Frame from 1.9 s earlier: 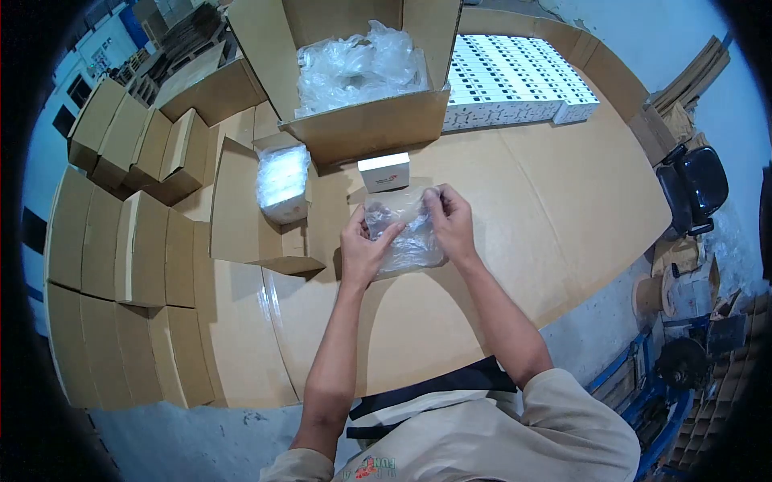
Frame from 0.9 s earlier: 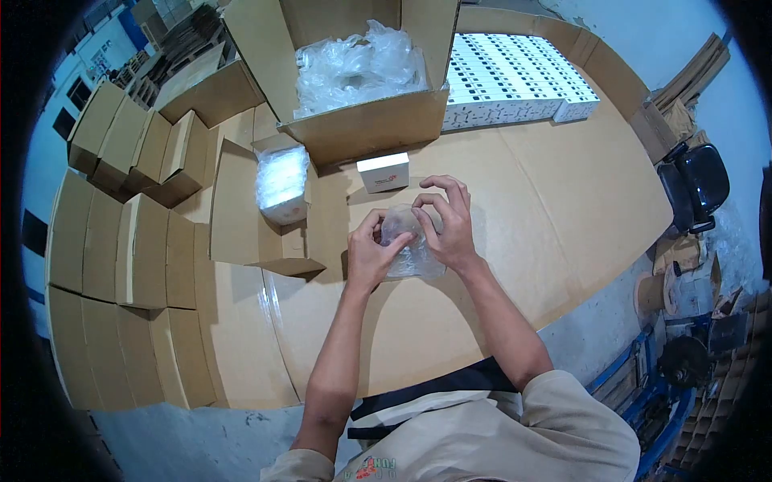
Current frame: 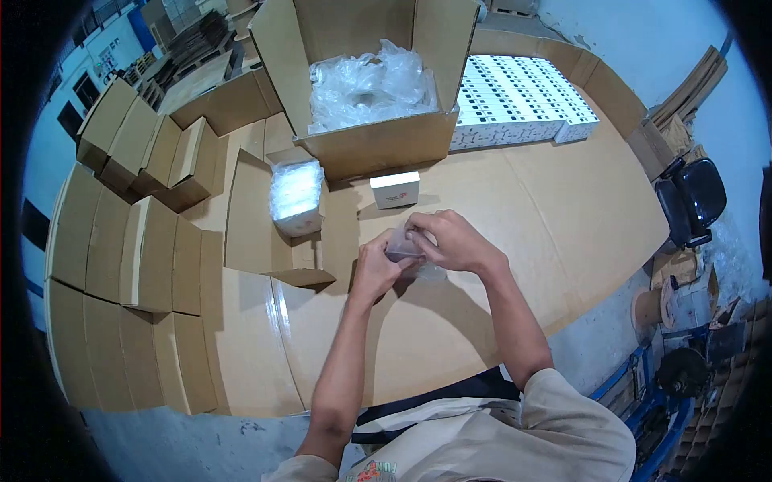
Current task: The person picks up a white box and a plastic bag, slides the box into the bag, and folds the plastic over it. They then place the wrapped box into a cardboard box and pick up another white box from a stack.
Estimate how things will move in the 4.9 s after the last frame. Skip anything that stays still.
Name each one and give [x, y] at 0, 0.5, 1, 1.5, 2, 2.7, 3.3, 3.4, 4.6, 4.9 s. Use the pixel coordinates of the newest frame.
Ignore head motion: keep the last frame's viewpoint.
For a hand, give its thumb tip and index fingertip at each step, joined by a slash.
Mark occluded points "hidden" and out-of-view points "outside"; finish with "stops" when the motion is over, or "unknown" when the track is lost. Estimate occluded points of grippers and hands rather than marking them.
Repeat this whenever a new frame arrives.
small white box with logo: [396, 190] [396, 190] [396, 190] [398, 191] [417, 165] [412, 187] [411, 205] [407, 208] [395, 217] [396, 231]
clear plastic bag: [413, 253] [414, 252] [411, 241] [409, 240] [404, 237] [402, 239] [406, 245] [405, 245] [400, 243] [399, 240]
left hand: [420, 258]/[406, 240] [420, 261]/[410, 253] [415, 256]/[407, 245] [414, 252]/[403, 241] [408, 249]/[396, 240] [405, 249]/[392, 238] [409, 249]/[395, 234] [409, 248]/[394, 230] [374, 220]/[379, 220] [371, 220]/[378, 217]
right hand: [417, 241]/[413, 233] [403, 234]/[400, 228] [440, 178]/[433, 168] [416, 196]/[411, 177] [438, 178]/[445, 169] [440, 194]/[449, 188] [437, 198]/[442, 188] [433, 199]/[436, 190] [412, 221]/[410, 193] [414, 221]/[411, 209]

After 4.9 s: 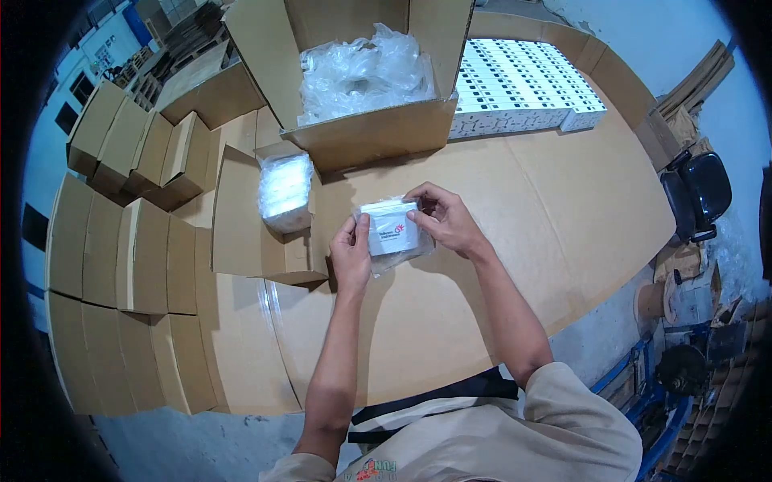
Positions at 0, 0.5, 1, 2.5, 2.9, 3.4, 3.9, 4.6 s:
small white box with logo: [390, 228] [393, 232] [391, 212] [397, 213] [396, 214] [402, 205] [404, 212] [400, 213]
clear plastic bag: [393, 236] [393, 229] [391, 209] [397, 209] [395, 212] [400, 203] [404, 210] [400, 211]
left hand: [364, 216]/[372, 212] [350, 210]/[364, 198] [343, 200]/[362, 186] [374, 197]/[367, 201] [375, 199]/[366, 200] [393, 211]/[383, 201] [395, 215]/[390, 202] [399, 228]/[364, 193]
right hand: [409, 216]/[406, 204] [405, 207]/[403, 203] [407, 206]/[410, 171] [417, 216]/[408, 204] [413, 215]/[405, 194] [417, 204]/[416, 186] [420, 212]/[414, 189] [422, 212]/[414, 178]

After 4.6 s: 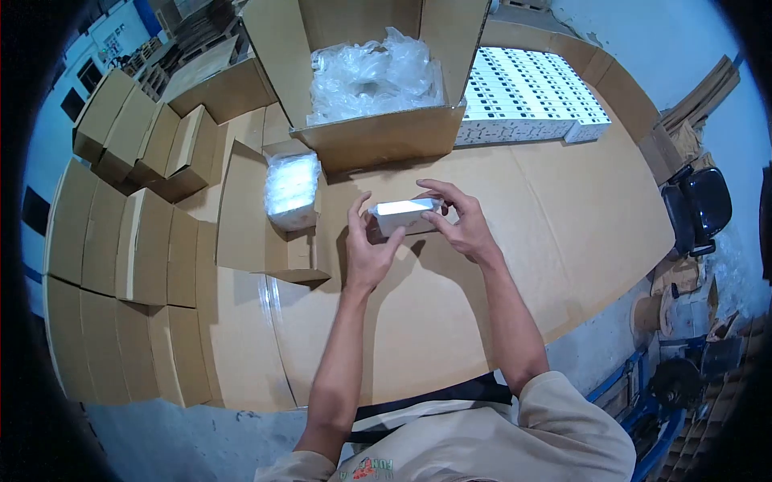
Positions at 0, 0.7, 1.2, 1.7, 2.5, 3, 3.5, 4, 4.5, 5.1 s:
small white box with logo: [405, 216] [336, 180] [284, 208] [280, 219] [288, 226] [294, 220] stops
clear plastic bag: [405, 214] [336, 178] [282, 206] [279, 215] [287, 223] [293, 216] stops
left hand: [403, 231]/[371, 195] [383, 352]/[368, 319] [375, 349]/[363, 322] [375, 350]/[364, 323] [374, 349]/[365, 324] [383, 318]/[373, 291] [409, 214]/[405, 191] [409, 194]/[404, 175] stops
right hand: [427, 216]/[420, 182] [370, 199]/[374, 176] [321, 209]/[312, 195] [308, 214]/[293, 207] [306, 219]/[302, 211] [356, 209]/[343, 177] [536, 161]/[542, 134] [588, 147]/[598, 124] [586, 148]/[588, 123] [590, 146]/[588, 121]

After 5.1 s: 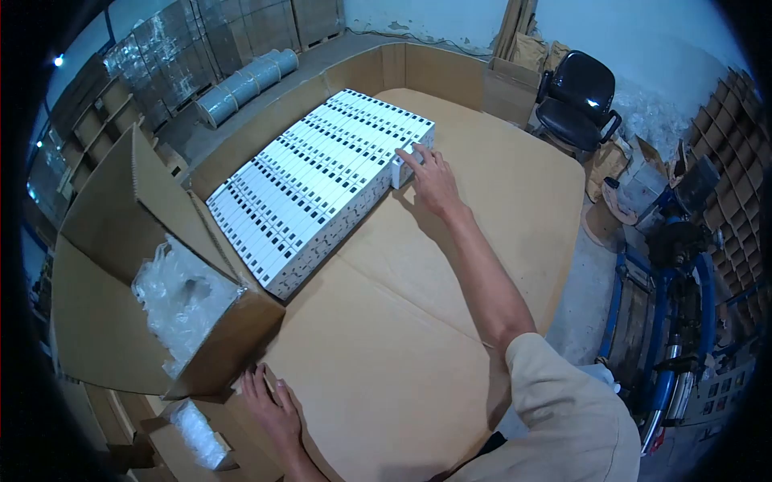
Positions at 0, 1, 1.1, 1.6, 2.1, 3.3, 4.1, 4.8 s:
small white box with logo: [404, 167] [379, 239] [356, 262] [274, 365] [275, 382] [276, 380] [271, 386] [271, 386]
left hand: [278, 385]/[262, 369] [278, 387]/[258, 371] [278, 388]/[256, 370] [249, 395]/[251, 378] [255, 396]/[255, 389] [273, 405]/[258, 390] [191, 323]/[178, 312] [197, 283]/[194, 283]
right hand: [422, 177]/[400, 154] [384, 242]/[372, 225] [361, 265]/[350, 249] [279, 373]/[270, 359] [282, 397]/[272, 382] [296, 382]/[285, 362] [306, 367]/[286, 346] [303, 367]/[286, 349]

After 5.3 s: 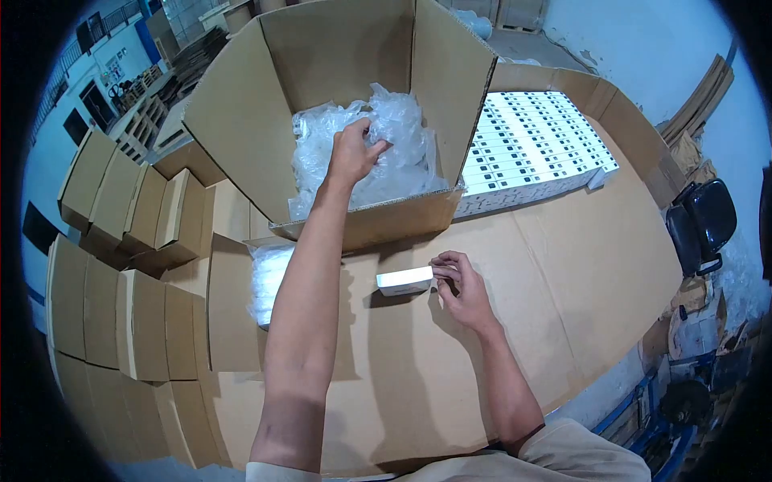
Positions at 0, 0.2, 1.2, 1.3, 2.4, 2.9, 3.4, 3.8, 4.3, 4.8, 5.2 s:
clear plastic bag: [379, 141] [372, 129] [408, 338] [411, 338] [403, 332] [405, 342] [409, 336] [415, 340] [414, 338] [403, 331] [411, 329]
left hand: [387, 144]/[373, 135] [385, 133]/[361, 126] [414, 333]/[390, 308] [414, 330]/[390, 307] [376, 311]/[381, 309] [383, 312]/[381, 314] [384, 310]/[384, 308] [396, 315]/[390, 309] [380, 308]/[389, 313] [368, 310]/[374, 309] [395, 316]/[393, 306]
right hand: [444, 284]/[441, 259] [444, 283]/[443, 258] [440, 314]/[435, 302] [432, 325]/[424, 311] [417, 320]/[418, 321] [412, 329]/[417, 323] [430, 311]/[438, 300] [423, 315]/[422, 309] [445, 307]/[453, 295] [424, 308]/[423, 305] [434, 303]/[429, 306]

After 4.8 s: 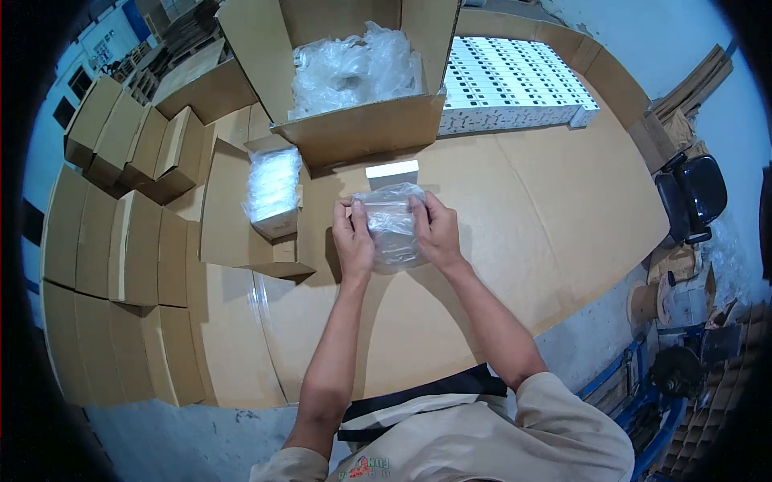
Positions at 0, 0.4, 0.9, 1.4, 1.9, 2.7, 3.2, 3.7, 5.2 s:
clear plastic bag: [391, 225] [399, 221] [411, 210] [402, 228] [388, 203] [371, 215] [385, 220] [396, 229] [393, 235]
left hand: [357, 201]/[363, 204] [383, 206]/[381, 201] [364, 204]/[370, 207] [386, 227]/[392, 210] [381, 212]/[381, 212] [340, 199]/[349, 205] [393, 216]/[369, 200] [407, 227]/[386, 209] [401, 238]/[392, 224]
right hand: [411, 200]/[410, 201] [420, 193]/[416, 200] [451, 178]/[442, 196] [426, 188]/[420, 201] [410, 209]/[409, 197] [394, 217]/[403, 222] [408, 203]/[410, 212] [411, 208]/[415, 191] [378, 206]/[376, 201]

